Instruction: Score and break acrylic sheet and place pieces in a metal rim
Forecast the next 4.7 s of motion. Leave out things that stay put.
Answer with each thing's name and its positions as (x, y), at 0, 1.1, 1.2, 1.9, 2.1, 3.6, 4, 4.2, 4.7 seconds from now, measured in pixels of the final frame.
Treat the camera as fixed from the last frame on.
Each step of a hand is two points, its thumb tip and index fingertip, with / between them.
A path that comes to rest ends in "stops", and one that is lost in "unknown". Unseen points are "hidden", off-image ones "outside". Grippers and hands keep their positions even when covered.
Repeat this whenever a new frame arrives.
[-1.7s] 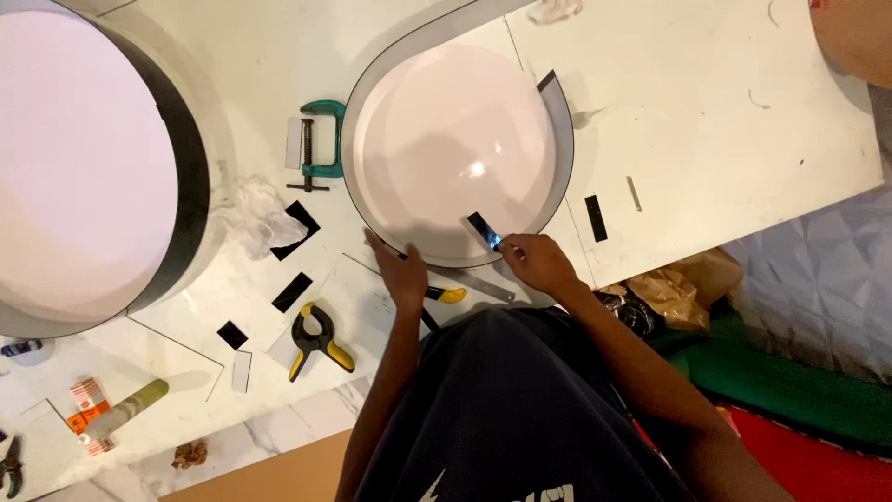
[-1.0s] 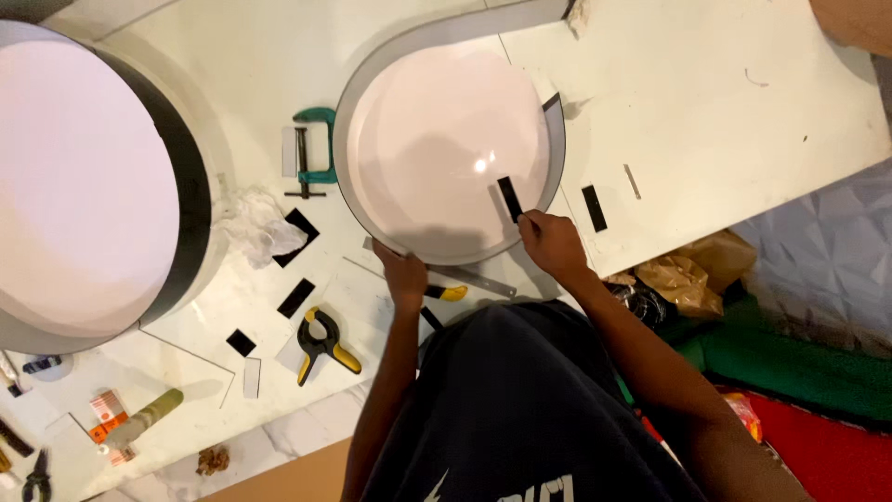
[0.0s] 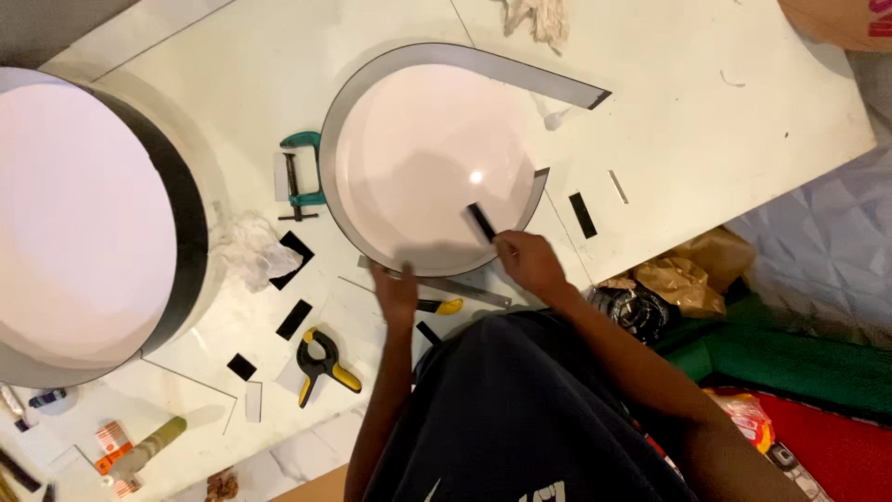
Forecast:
grey metal rim with pale pink acrylic disc: (433, 162) (433, 159) (435, 158) (435, 162) (433, 158) (437, 182) stops
small black acrylic strip: (482, 223) (461, 244) (471, 231) (459, 244) (458, 246) (486, 219) (475, 251) (469, 264) (465, 281)
left hand: (404, 263)/(368, 249) (388, 257)/(370, 246) (401, 262)/(381, 255) (397, 261)/(378, 255) (386, 259)/(369, 249) (419, 285)/(420, 287) (452, 307)/(450, 295) (464, 318)/(462, 293) (445, 304)/(450, 295)
right hand: (501, 239)/(497, 243) (484, 256)/(481, 254) (488, 251)/(484, 250) (478, 260)/(475, 261) (478, 261)/(475, 264) (497, 231)/(503, 242) (485, 260)/(490, 269) (476, 278)/(475, 275) (473, 293)/(468, 294)

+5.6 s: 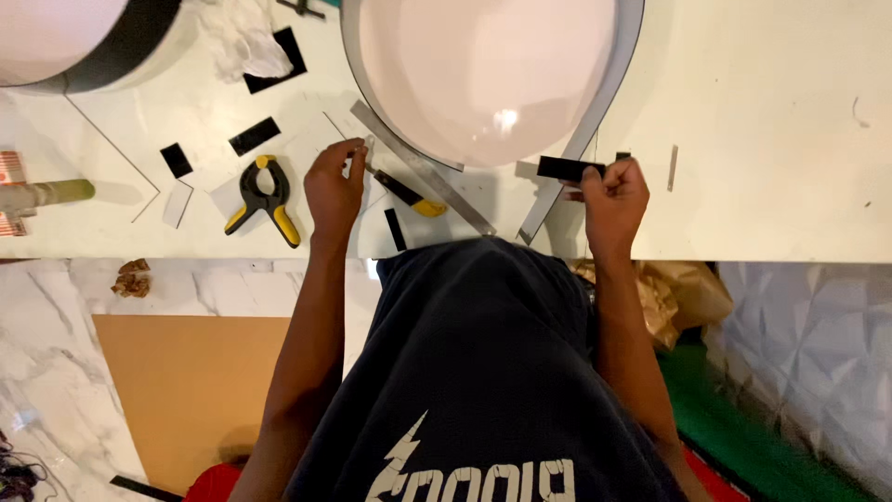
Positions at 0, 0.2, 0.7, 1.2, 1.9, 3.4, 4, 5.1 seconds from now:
grey metal rim with pale pink acrylic disc: (488, 59) (488, 59) (488, 59) (488, 59) (489, 60) (505, 56) stops
small black acrylic strip: (569, 170) (585, 185) (575, 202) (566, 218) hidden hidden hidden hidden
left hand: (361, 149)/(362, 144) (364, 149)/(365, 144) (360, 137)/(353, 129) (363, 137)/(344, 120) (439, 166)/(438, 156) (486, 167)/(480, 170) (483, 159)/(479, 166) (484, 151)/(481, 165)
right hand: (585, 173)/(601, 190) (600, 180)/(613, 164) (578, 187)/(571, 181) (552, 217)/(539, 192) (534, 213)/(532, 207) (534, 167)/(533, 165) (532, 172)/(532, 168) (517, 172)/(517, 170)

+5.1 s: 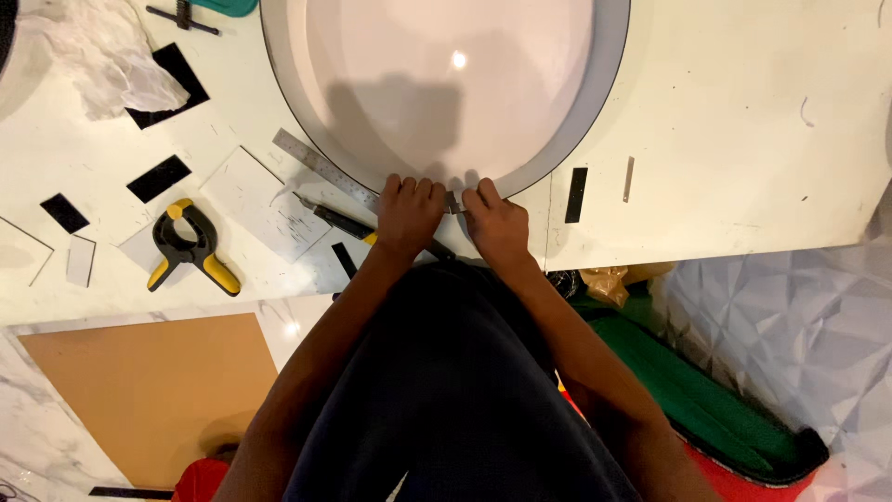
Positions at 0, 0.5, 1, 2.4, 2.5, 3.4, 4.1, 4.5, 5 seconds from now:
grey metal rim with pale pink acrylic disc: (446, 77) (445, 79) (445, 78) (446, 79) (450, 81) (450, 76) (450, 74) (445, 50) (442, 42)
small black acrylic strip: hidden hidden hidden (506, 228) (514, 248) (463, 218) (467, 215) (539, 165) (632, 286)
left hand: (432, 184)/(431, 202) (434, 182)/(433, 197) (430, 185)/(432, 200) (434, 189)/(433, 199) (437, 192)/(435, 198) (440, 197)/(431, 199) stops
right hand: (470, 203)/(470, 206) (471, 199)/(463, 200) (472, 197)/(463, 197) (475, 222)/(476, 188) (515, 214)/(511, 180) (458, 216)/(451, 211) (458, 214)/(450, 213) (590, 139)/(593, 123) (737, 226)/(744, 219)

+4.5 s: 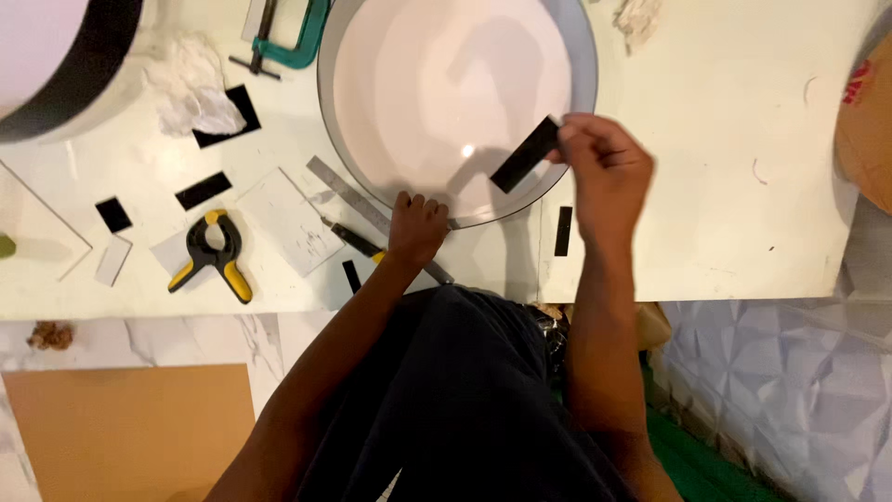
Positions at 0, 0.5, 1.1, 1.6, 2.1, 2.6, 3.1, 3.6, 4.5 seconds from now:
grey metal rim with pale pink acrylic disc: (456, 98) (453, 89) (453, 87) (452, 88) (452, 87) (453, 111) (458, 127) stops
small black acrylic strip: (525, 155) (584, 171) (553, 183) (557, 181) (561, 179) (501, 169) (463, 218) (458, 222) (467, 218)
right hand: (564, 132)/(566, 120) (643, 106)/(651, 109) (578, 169)/(631, 132) (586, 172)/(662, 96) (594, 164)/(695, 78) (516, 165)/(538, 108) (473, 215)/(471, 208) (465, 218)/(458, 217) (457, 221)/(453, 222)

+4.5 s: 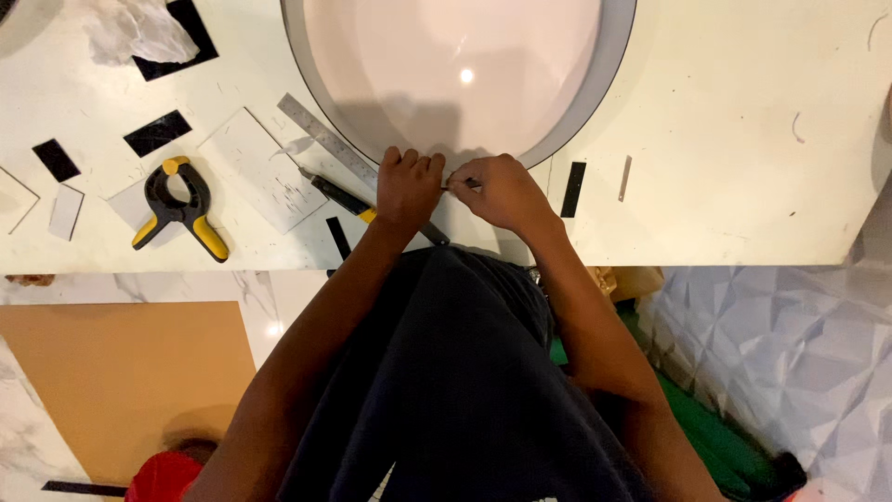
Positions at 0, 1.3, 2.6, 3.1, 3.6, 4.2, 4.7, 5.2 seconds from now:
grey metal rim with pale pink acrylic disc: (459, 67) (462, 64) (464, 62) (464, 63) (465, 60) (463, 76) (459, 84) (453, 98)
left hand: (433, 174)/(435, 164) (431, 172)/(432, 182) (445, 176)/(434, 183) (442, 178)/(437, 180) (441, 178)/(437, 177) (433, 171)/(435, 185) (435, 170)/(436, 178) (442, 178)/(436, 178)

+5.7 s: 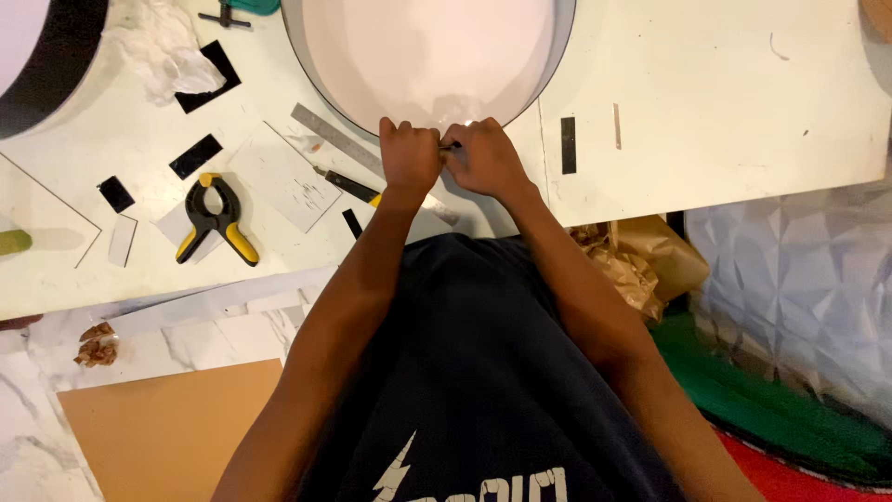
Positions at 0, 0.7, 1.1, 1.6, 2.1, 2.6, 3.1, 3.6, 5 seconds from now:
grey metal rim with pale pink acrylic disc: (429, 59) (429, 44) (429, 50) (432, 51) (432, 51) (427, 50) (420, 32) stops
small black acrylic strip: (452, 148) (456, 140) (456, 140) (454, 137) (460, 105) (481, 147) (478, 167) hidden hidden
left hand: (436, 147)/(431, 152) (439, 147)/(430, 153) (441, 143)/(428, 150) (440, 141)/(428, 148) (432, 152)/(426, 148) (434, 156)/(427, 148) (430, 164)/(424, 147) (420, 156)/(422, 153) (408, 151)/(415, 140)
right hand: (443, 155)/(446, 149) (441, 148)/(441, 151) (443, 144)/(442, 150) (445, 144)/(441, 147) (487, 95)/(479, 92) (482, 133)/(476, 146) (475, 138)/(478, 155) (493, 153)/(496, 182) (506, 165)/(527, 165)

